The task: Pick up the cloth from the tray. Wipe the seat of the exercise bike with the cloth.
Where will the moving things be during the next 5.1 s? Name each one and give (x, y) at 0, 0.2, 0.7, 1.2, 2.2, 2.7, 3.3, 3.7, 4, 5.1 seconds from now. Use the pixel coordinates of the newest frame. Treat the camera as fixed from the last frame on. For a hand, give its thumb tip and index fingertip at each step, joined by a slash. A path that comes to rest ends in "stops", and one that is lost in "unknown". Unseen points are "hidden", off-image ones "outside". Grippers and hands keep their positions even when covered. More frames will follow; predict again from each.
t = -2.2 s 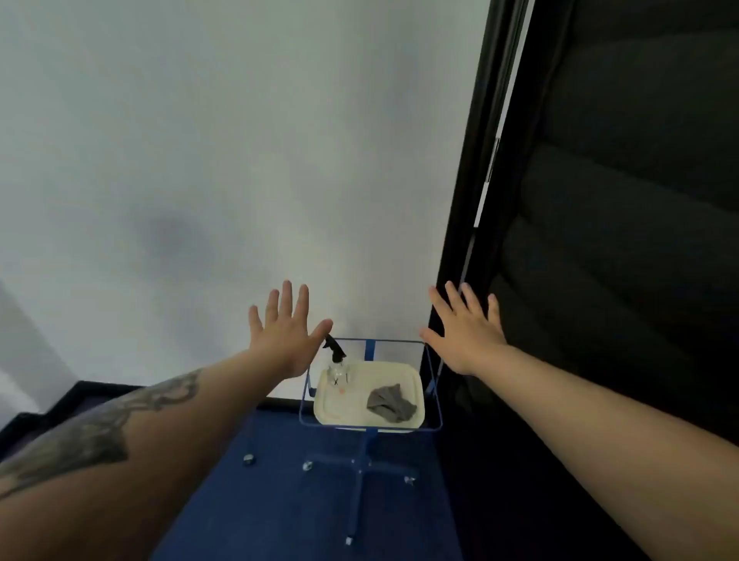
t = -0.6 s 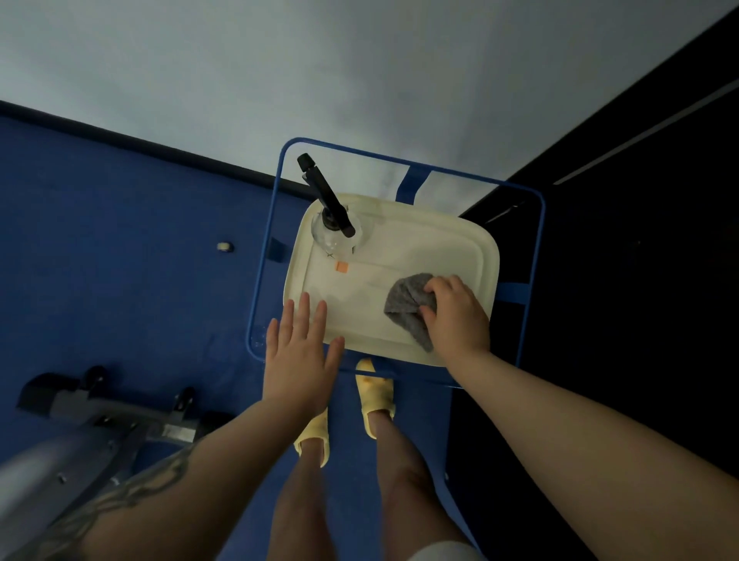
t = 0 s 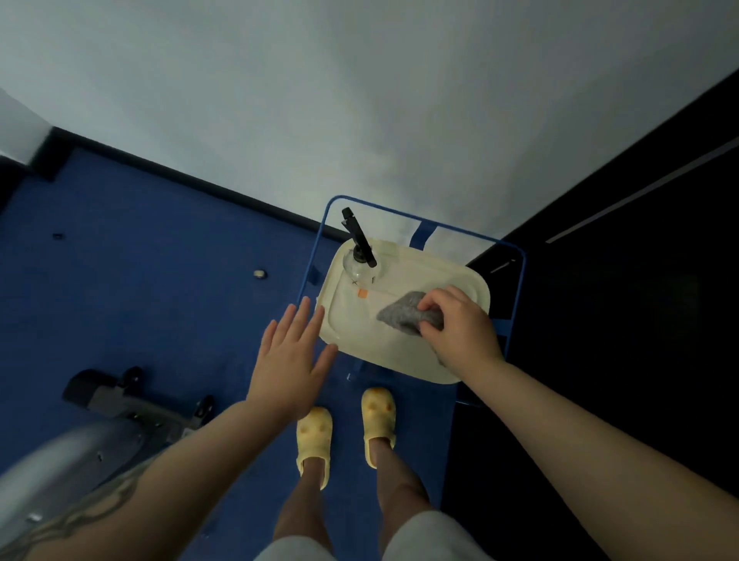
grey cloth: (409, 313) (396, 305) (80, 457) hidden hidden hidden hidden hidden hidden hidden
left hand: (335, 340)/(318, 299) (301, 337)/(282, 284) outside unknown
right hand: (423, 322)/(420, 311) (411, 315)/(407, 302) (123, 449)/(80, 442) unknown

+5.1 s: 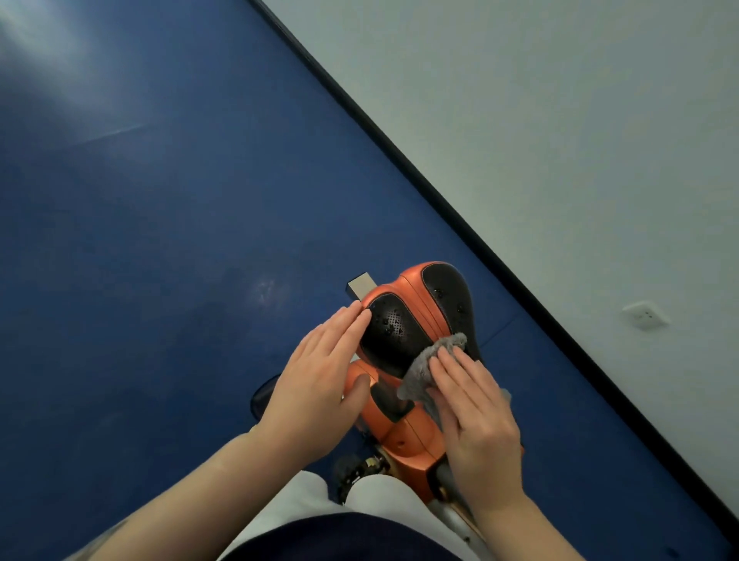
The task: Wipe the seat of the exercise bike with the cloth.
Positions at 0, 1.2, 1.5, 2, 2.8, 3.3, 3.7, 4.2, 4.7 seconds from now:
grey cloth: (432, 369) (411, 339) (388, 316) (408, 337) (464, 383) (494, 432) (476, 399) (459, 376) (445, 340)
left hand: (365, 370)/(372, 307) (349, 343)/(373, 301) (364, 341)/(371, 299) (374, 343)/(377, 295) (450, 390)/(438, 327) (448, 357)/(435, 295) (437, 312)/(427, 273) (421, 291)/(428, 270) (408, 294)/(421, 267)
right hand: (431, 392)/(437, 358) (398, 361)/(408, 322) (374, 326)/(383, 291) (398, 365)/(404, 321) (457, 412)/(470, 368) (515, 425)/(516, 388) (489, 394)/(499, 359) (466, 365)/(484, 329) (455, 321)/(476, 282)

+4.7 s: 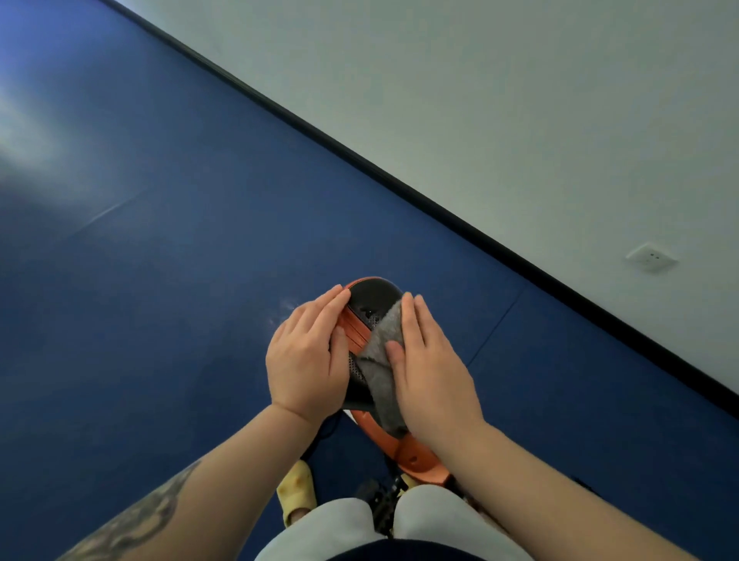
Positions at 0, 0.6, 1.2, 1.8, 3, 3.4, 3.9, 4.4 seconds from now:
grey cloth: (385, 362) (372, 347) (368, 330) (383, 316) (374, 308) (394, 342) (446, 406) (463, 463)
left hand: (335, 324)/(345, 291) (336, 325)/(344, 292) (332, 323)/(340, 293) (331, 328)/(339, 294) (342, 330)/(355, 296) (353, 331)/(364, 294) (404, 356)/(414, 313) (400, 357)/(414, 316)
right hand: (389, 340)/(406, 291) (374, 348)/(360, 304) (366, 308)/(363, 275) (396, 311)/(371, 272) (366, 296)/(377, 259) (393, 323)/(416, 293) (417, 394)/(441, 358) (475, 448)/(478, 423)

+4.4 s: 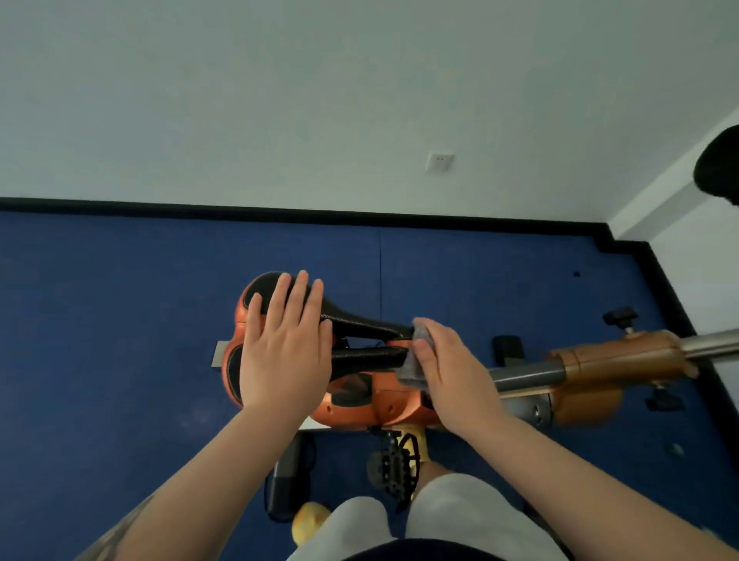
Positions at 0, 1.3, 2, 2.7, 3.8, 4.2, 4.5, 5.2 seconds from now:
grey cloth: (417, 356) (314, 311) (255, 303) (379, 322) (392, 329) (405, 330) (337, 352) (353, 355)
left hand: (323, 318)/(312, 284) (245, 332)/(232, 302) (231, 341)/(238, 336) (311, 320)/(313, 285) (295, 316)/(311, 285) (296, 314)/(312, 286) (297, 309)/(314, 283) (297, 301)/(321, 283)
right hand: (416, 338)/(408, 325) (307, 302)/(299, 272) (218, 297)/(234, 312) (351, 300)/(359, 314) (402, 310)/(392, 309) (410, 321)/(458, 322) (309, 336)/(375, 351) (352, 339)/(386, 367)

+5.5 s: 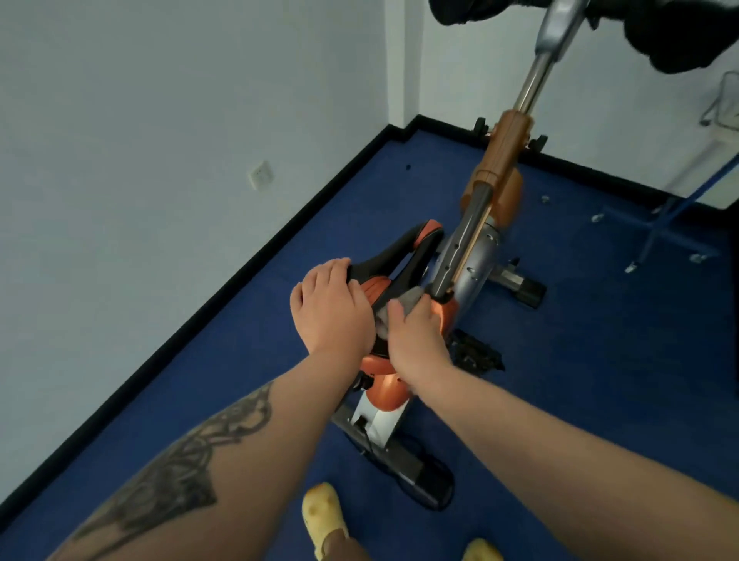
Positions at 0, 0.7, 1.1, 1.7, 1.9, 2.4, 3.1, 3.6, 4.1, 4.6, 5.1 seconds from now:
grey cloth: (400, 309) (396, 316) (386, 296) (390, 301) (408, 296) (393, 338) (322, 317) (336, 329) (332, 330) (341, 333) (367, 333)
left hand: (349, 279)/(345, 257) (362, 279)/(381, 250) (361, 279)/(379, 251) (365, 282)/(384, 247) (374, 276)/(401, 247) (386, 279)/(420, 269) stops
right hand: (395, 297)/(425, 289) (387, 304)/(426, 297) (370, 293)/(422, 274) (376, 292)/(425, 278) (401, 282)/(430, 281) (389, 327)/(432, 355) (307, 286)/(337, 333) (325, 303)/(350, 354) (327, 303)/(347, 358) (336, 304)/(355, 362) (359, 318)/(403, 339)

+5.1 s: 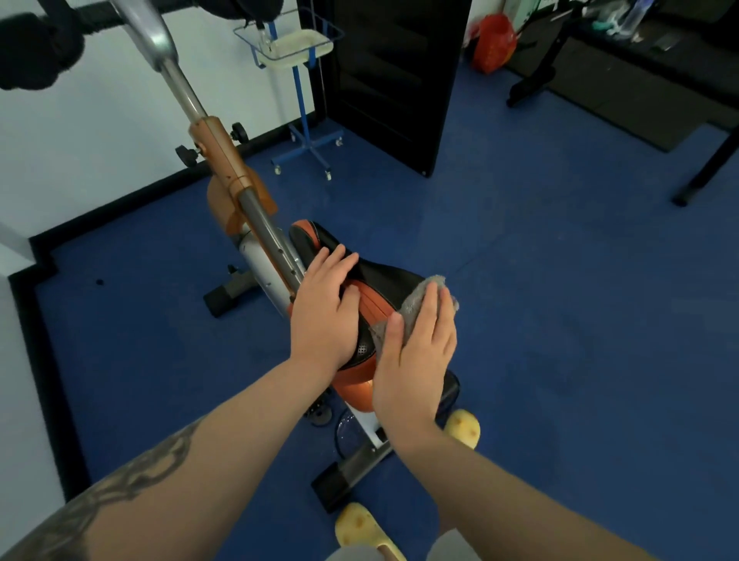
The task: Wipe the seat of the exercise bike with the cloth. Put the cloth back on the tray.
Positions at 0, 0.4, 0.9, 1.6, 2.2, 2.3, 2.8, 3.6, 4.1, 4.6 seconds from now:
grey cloth: (413, 309) (404, 298) (407, 295) (491, 222) (596, 68) (597, 54) (516, 18) outside outside outside
left hand: (350, 280)/(356, 249) (349, 282)/(358, 248) (345, 283)/(329, 254) (462, 239)/(437, 223) (545, 81)/(512, 79) (551, 65)/(519, 62) (476, 17)/(453, 17) outside outside outside
right hand: (397, 309)/(431, 277) (406, 277)/(406, 258) (384, 267)/(376, 274) (479, 226)/(468, 212) (589, 71)/(580, 64) (591, 58)/(581, 52) (508, 21)/(501, 15) outside outside outside

